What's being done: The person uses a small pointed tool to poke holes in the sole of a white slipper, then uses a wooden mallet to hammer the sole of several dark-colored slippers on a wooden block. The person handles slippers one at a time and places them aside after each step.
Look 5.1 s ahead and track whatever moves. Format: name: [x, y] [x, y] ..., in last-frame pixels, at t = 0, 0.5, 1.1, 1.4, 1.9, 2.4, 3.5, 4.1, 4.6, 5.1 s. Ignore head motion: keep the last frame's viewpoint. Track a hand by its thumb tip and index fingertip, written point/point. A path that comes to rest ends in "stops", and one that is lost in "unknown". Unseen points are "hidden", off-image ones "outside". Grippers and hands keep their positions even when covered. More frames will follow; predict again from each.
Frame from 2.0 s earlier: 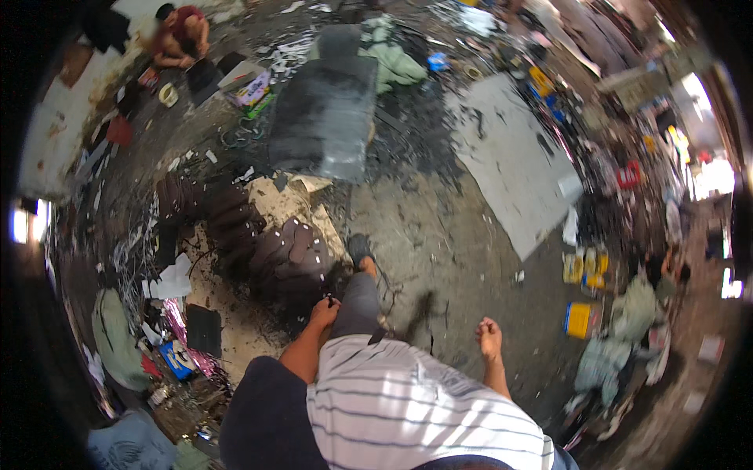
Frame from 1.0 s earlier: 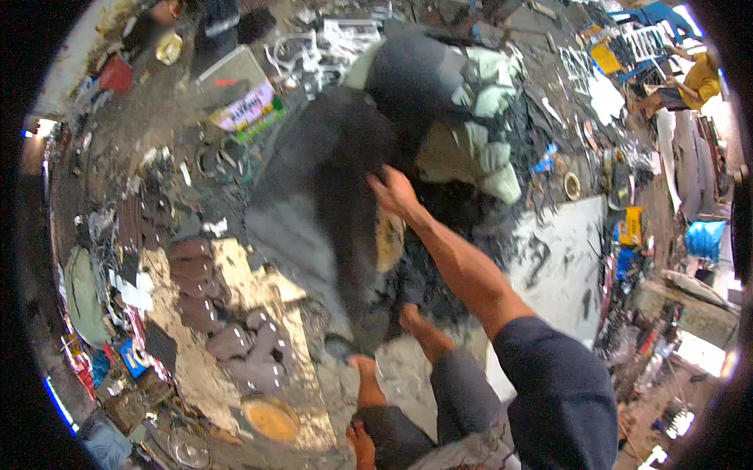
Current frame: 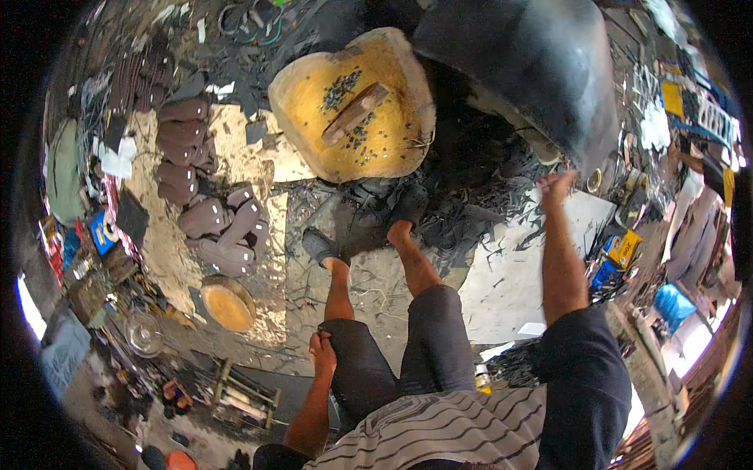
large black rubber sheet: [529, 70] [515, 45] stops
wooden club mallet: [355, 114] [365, 109] [243, 287] [128, 353] [134, 332] [153, 353] [239, 308] [240, 315] [235, 324] [235, 324]
small metal hole punch: hidden hidden [300, 370] [304, 380] [268, 363] [188, 322] [228, 266] [231, 267] [222, 306] [223, 333]
dark brown slipper sole: hidden hidden hidden hidden hidden hidden hidden hidden [211, 266] [235, 238]
dark brown slipper sole: hidden hidden hidden hidden hidden hidden hidden hidden [212, 267] [237, 240]
left hand: [324, 335]/[325, 337] [352, 371]/[353, 368] [306, 373]/[304, 369] [304, 377]/[302, 375] [268, 366]/[268, 363] [185, 320]/[186, 320] [227, 267]/[231, 263] [229, 269]/[234, 266] [216, 304]/[223, 301] [239, 228]/[250, 221]
right hand: [559, 164]/[547, 167] [354, 97]/[354, 105] [237, 283]/[249, 287] [126, 355]/[136, 347] [133, 337]/[130, 321] [145, 352]/[147, 344] [225, 306]/[232, 307] [228, 311]/[235, 311] [220, 314]/[229, 315] [225, 339]/[230, 335]

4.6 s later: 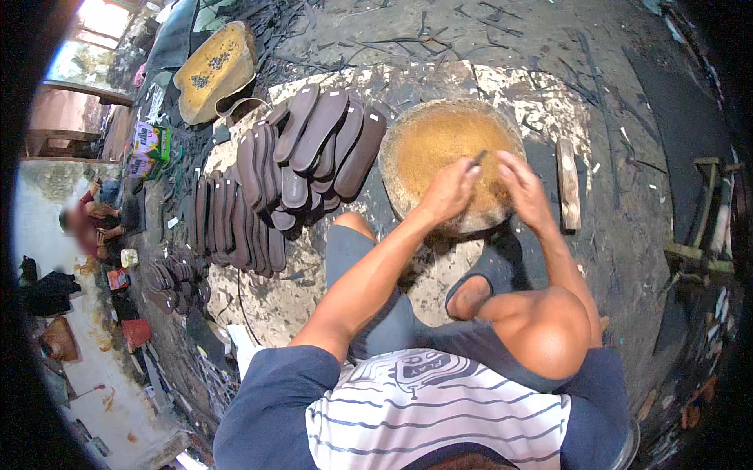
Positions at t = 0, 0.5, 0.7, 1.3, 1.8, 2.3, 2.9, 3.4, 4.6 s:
wooden club mallet: [568, 184] [568, 184] [568, 184] [568, 184] [568, 184] [556, 185] [515, 195] [520, 177] [502, 166]
small metal hole punch: [478, 160] [581, 191] [575, 192] [564, 195] [438, 175] [425, 160] [456, 133] [465, 134] [440, 102]
dark brown slipper sole: [296, 125] [299, 120] [316, 117] [438, 127] [433, 130] stops
dark brown slipper sole: [296, 121] [299, 115] [327, 116] [461, 158] [454, 162] [451, 159] [447, 172] stops
left hand: [475, 174]/[470, 165] [309, 132]/[288, 112] [320, 144]/[308, 116] [430, 182]/[437, 154] [447, 191]/[447, 182] [435, 157]/[433, 151] [463, 135]/[460, 133] [469, 143]/[467, 138] [446, 104]/[444, 107]
right hand: [507, 170]/[511, 153] [591, 179]/[583, 174] [582, 180]/[574, 175] [566, 188]/[565, 180] [541, 184]/[555, 175] [568, 202]/[547, 190] [519, 215]/[511, 212] [529, 194]/[520, 189] [510, 183]/[499, 190]

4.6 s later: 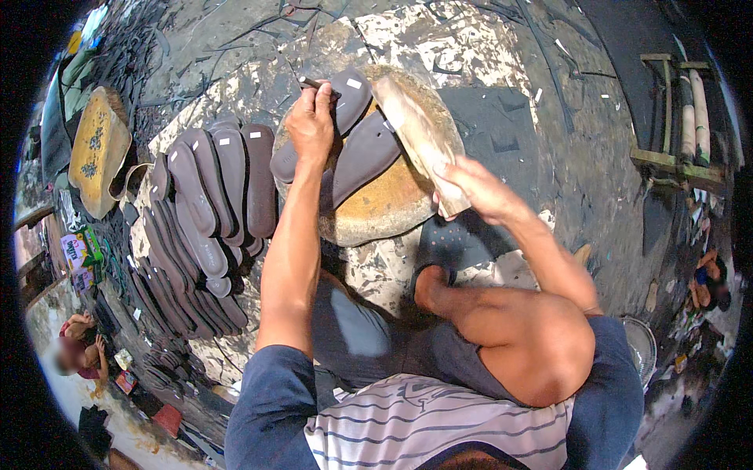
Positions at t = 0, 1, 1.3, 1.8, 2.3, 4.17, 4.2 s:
wooden club mallet: [420, 143] [381, 116] [381, 118] [385, 67] [367, 151] [382, 150] [388, 158]
small metal hole punch: [318, 86] [272, 138] [277, 137] [283, 139] [293, 134] [307, 173] [304, 178]
left hand: [326, 86]/[325, 89] [274, 136]/[281, 136] [282, 137]/[285, 137] [290, 142]/[287, 144] [296, 140]/[290, 133] [318, 179]/[317, 176] [318, 180]/[317, 177]
right hand: [437, 163]/[426, 170] [397, 130]/[397, 137] [400, 131]/[397, 139] [370, 31]/[338, 52] [384, 170]/[380, 163] [403, 173]/[393, 173] [406, 171]/[394, 162]

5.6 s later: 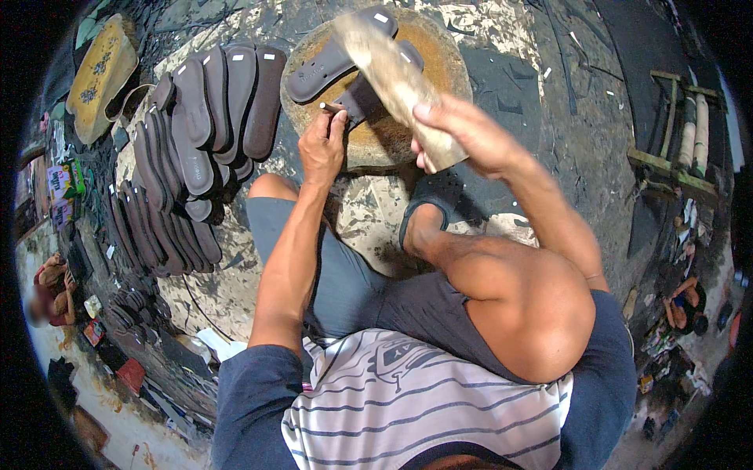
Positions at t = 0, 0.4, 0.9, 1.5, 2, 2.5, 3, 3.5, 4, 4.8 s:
wooden club mallet: [398, 92] [385, 132] [402, 85] [440, 97] [438, 83] [484, 98] [477, 57] [512, 63] [465, 55] [446, 76]
small metal hole punch: [332, 108] [335, 118] [391, 159] [416, 145] [415, 145] [447, 136] [440, 91] [468, 92] [439, 120] [380, 64]
dark brown slipper sole: [332, 61] [332, 61] [332, 61] [464, 29] [558, 94] stops
dark brown slipper sole: [365, 96] [365, 96] [365, 96] [471, 21] [564, 107] stops
dark brown slipper sole: [239, 94] [239, 94] [239, 94] [239, 94] [239, 94] [247, 86] [283, 48] [340, 19] stops
dark brown slipper sole: [218, 98] [218, 98] [218, 98] [218, 98] [220, 88] [232, 90] [276, 47] [380, 41] [373, 37] [373, 37]
dark brown slipper sole: [193, 102] [193, 102] [193, 102] [193, 102] [210, 87] [218, 93] [267, 51] [388, 40] [411, 82] [389, 84]
left hand: [341, 114]/[338, 111] [349, 129]/[348, 117] [397, 157]/[392, 135] [426, 63]/[409, 10] [242, 106]/[212, 89] [254, 125]/[219, 101] [301, 82]/[261, 60] [344, 81]/[358, 44] [410, 124]/[407, 91] [385, 58]/[380, 54]
right hand: [418, 110]/[405, 111] [412, 161]/[413, 145] [411, 137]/[426, 108] [431, 126]/[431, 112] [433, 121]/[432, 102] [467, 117]/[470, 109] [465, 78]/[468, 76] [495, 83]/[494, 77] [454, 98]/[464, 83] [441, 98]/[446, 90]

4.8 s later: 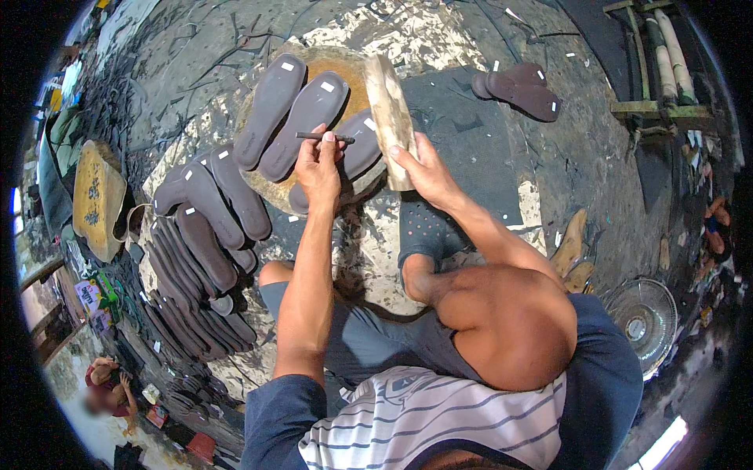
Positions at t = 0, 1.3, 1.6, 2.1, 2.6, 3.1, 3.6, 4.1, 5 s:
wooden club mallet: [391, 121] [583, 136] [387, 134] [393, 131] [338, 100] [356, 111] [318, 8] [318, 82] [249, 50]
small metal hole punch: [325, 137] [352, 115] [342, 125] [296, 93] [277, 86] [259, 79] [262, 82] [260, 84] [237, 131]
left hand: [326, 132]/[322, 126] [353, 128]/[348, 124] [344, 129]/[344, 125] [299, 90]/[306, 95] [316, 104]/[311, 100] [256, 74]/[265, 77] [270, 80]/[270, 82] [260, 85]/[259, 84] [244, 130]/[243, 128]
right hand: [392, 147]/[398, 133] [440, 134]/[439, 98] [408, 160]/[406, 162] [408, 144]/[404, 156] [368, 125]/[374, 110] [374, 122]/[377, 138] [320, 14]/[318, 34] [334, 95]/[339, 106] [238, 45]/[245, 64]

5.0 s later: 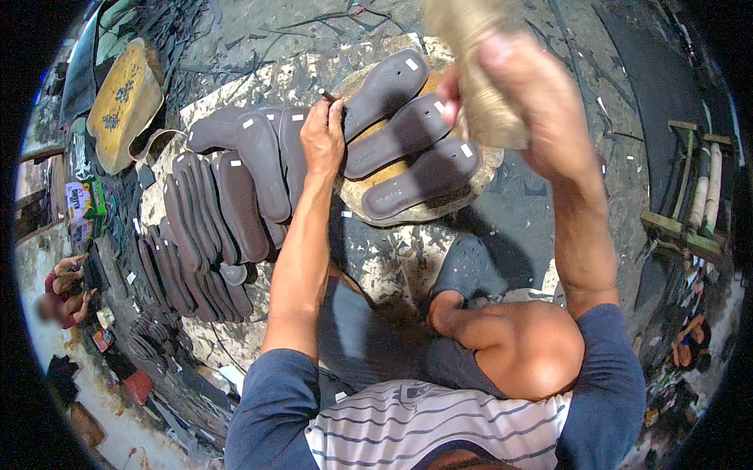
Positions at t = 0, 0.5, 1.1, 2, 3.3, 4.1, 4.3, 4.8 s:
wooden club mallet: [476, 59] [414, 123] [418, 91] [424, 135] [432, 161] [440, 172] [439, 174] [568, 190]
small metal hole punch: [331, 99] [328, 96] [342, 109] [348, 128] [357, 141] [338, 146] [367, 167] [373, 163]
left hand: [339, 103]/[338, 99] [331, 102]/[329, 97] [350, 116]/[349, 111] [353, 128]/[357, 126] [365, 142]/[364, 141] [349, 135]/[350, 132] [367, 161]/[372, 161] [382, 169]/[380, 166]
right hand: [486, 52]/[447, 62] [429, 141]/[426, 152] [441, 111]/[427, 135] [436, 149]/[428, 152] [446, 179]/[440, 188] [450, 191]/[445, 185] [450, 193]/[441, 189] [580, 181]/[534, 158]

